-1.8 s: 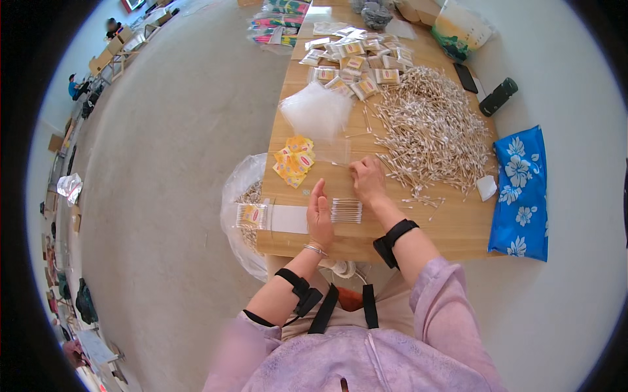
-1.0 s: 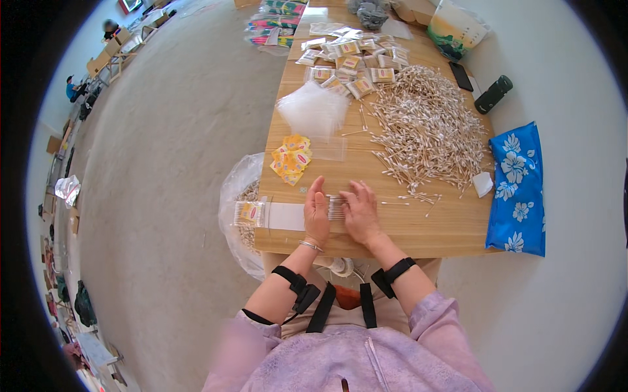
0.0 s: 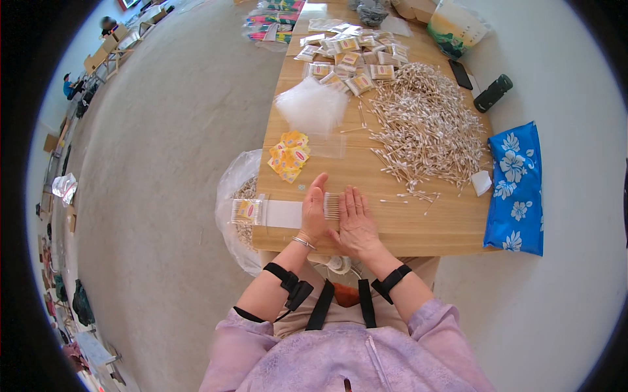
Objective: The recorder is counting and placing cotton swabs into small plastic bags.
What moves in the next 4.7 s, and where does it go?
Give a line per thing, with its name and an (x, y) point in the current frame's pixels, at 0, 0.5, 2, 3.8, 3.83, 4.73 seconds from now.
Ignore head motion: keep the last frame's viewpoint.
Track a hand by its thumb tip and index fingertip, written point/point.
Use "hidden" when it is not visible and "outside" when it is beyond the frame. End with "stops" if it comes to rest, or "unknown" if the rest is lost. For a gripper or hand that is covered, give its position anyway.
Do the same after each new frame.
left hand: (315, 187)/(323, 175) (331, 241)/(333, 217) (346, 234)/(332, 203) (338, 221)/(332, 198) (337, 220)/(332, 198) (317, 200)/(321, 187)

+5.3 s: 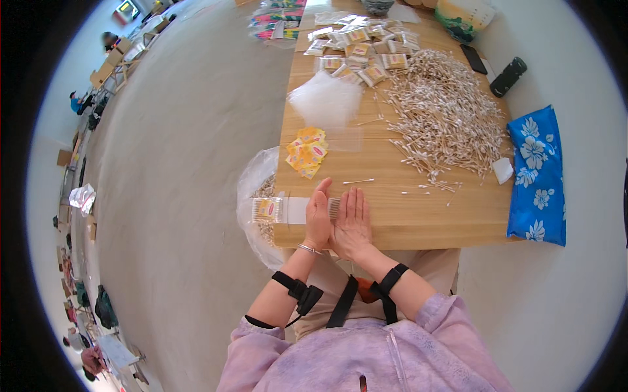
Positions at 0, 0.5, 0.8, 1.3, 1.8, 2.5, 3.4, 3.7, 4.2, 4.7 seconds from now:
row of cotton swabs: (336, 208) (306, 204) (304, 208) (301, 210) (303, 210) (301, 210) (292, 212) (294, 211) (298, 210) (289, 209)
left hand: (319, 191)/(328, 180) (284, 191)/(297, 180) (279, 192)/(293, 180) (280, 195)/(295, 183) (286, 195)/(295, 183) (285, 197)/(295, 186) (263, 200)/(264, 191) (262, 198)/(272, 191) (258, 199)/(268, 190) (257, 196)/(270, 187)

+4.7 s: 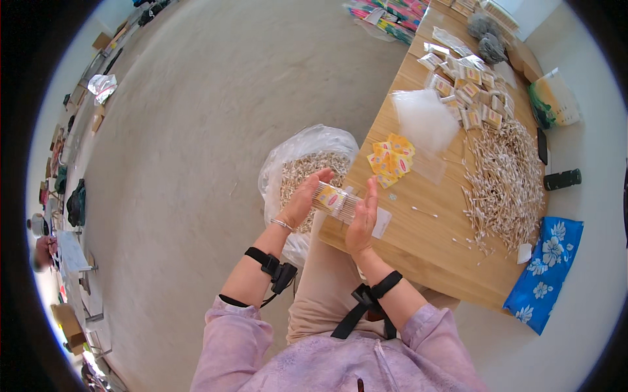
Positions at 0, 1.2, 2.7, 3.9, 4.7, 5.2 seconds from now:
small swab bag with yellow label: (330, 198) (322, 195) (322, 191) (326, 194) (315, 190) (406, 245)
left hand: (317, 175)/(329, 170) (331, 198)/(329, 202) (323, 182)/(325, 185) (325, 182)/(327, 191) (310, 179)/(314, 185) (407, 236)/(407, 230)
right hand: (360, 201)/(368, 179) (337, 195)/(337, 178) (330, 191)/(331, 176) (334, 196)/(341, 172) (334, 180)/(344, 169) (417, 222)/(417, 218)

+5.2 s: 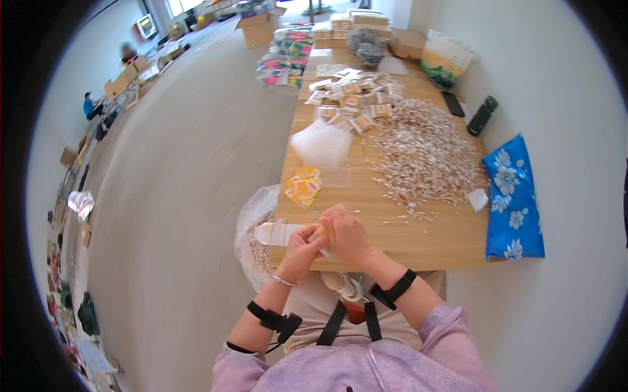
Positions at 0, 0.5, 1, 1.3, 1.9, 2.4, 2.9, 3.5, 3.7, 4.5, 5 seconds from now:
small swab bag with yellow label: (322, 238) (357, 252) (345, 250) (347, 250) (355, 256) (354, 256) (355, 253) (353, 249) stops
left hand: (324, 233)/(326, 229) (367, 266)/(373, 256) (361, 262)/(367, 253) (363, 262)/(368, 254) (364, 271)/(370, 262) (365, 270)/(369, 264) (365, 270)/(369, 262) (364, 267)/(368, 258) (361, 260)/(365, 251) stops
right hand: (325, 218)/(329, 217) (363, 253)/(359, 242) (356, 252)/(357, 248) (360, 251)/(363, 249) (368, 245)/(365, 243) (362, 251)/(363, 249) (365, 244)/(365, 240) (364, 242)/(362, 240) (363, 243)/(359, 239) (359, 241)/(356, 234) (364, 244)/(361, 235)

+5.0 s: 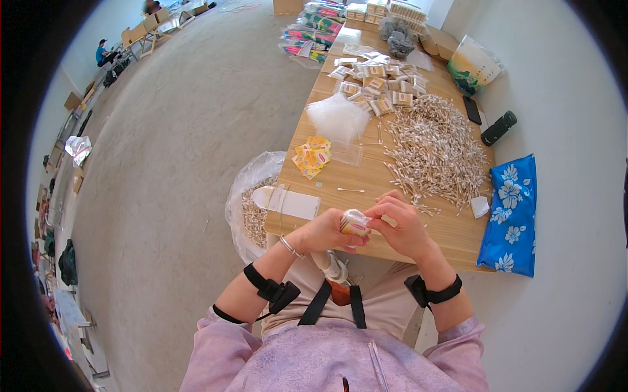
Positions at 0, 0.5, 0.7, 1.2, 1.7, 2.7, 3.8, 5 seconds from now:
left hand: (364, 242)/(370, 232) (361, 247)/(369, 237) (363, 242)/(369, 233) (359, 233)/(363, 225) (353, 224)/(350, 225) (345, 226)/(349, 222) stops
right hand: (369, 224)/(368, 214) (370, 218)/(369, 218) (372, 212)/(371, 209) (358, 226)/(356, 215) (357, 225)/(355, 226) (368, 230)/(364, 222) (363, 229)/(361, 219) (356, 225)/(358, 221)

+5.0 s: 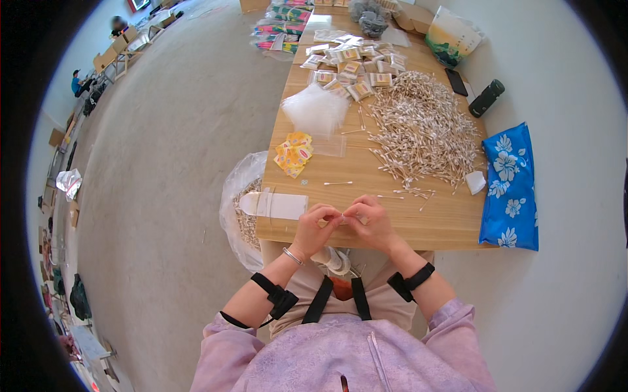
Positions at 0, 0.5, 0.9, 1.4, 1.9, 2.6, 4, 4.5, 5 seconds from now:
small swab bag with yellow label: (342, 220) (349, 219) (348, 219) (346, 219) (347, 219) (363, 103) hidden hidden hidden
empty clear plastic bag: (330, 145) (330, 145) (330, 145) (330, 145) (330, 145) (330, 145) (299, 180) (269, 183) (268, 197)
left hand: (339, 219)/(338, 214) (344, 220)/(343, 215) (345, 218)/(344, 217) (342, 218)/(343, 216) (334, 229)/(344, 219) (307, 211)/(307, 213) (305, 201)/(294, 190) (272, 206)/(270, 200) (264, 208)/(263, 205)
right hand: (348, 219)/(350, 215) (354, 223)/(357, 218) (350, 221)/(351, 217) (352, 221)/(354, 220) (358, 226)/(355, 220) (379, 117)/(380, 117) (304, 175)/(311, 186) (279, 195)/(283, 200) (270, 197)/(275, 203)

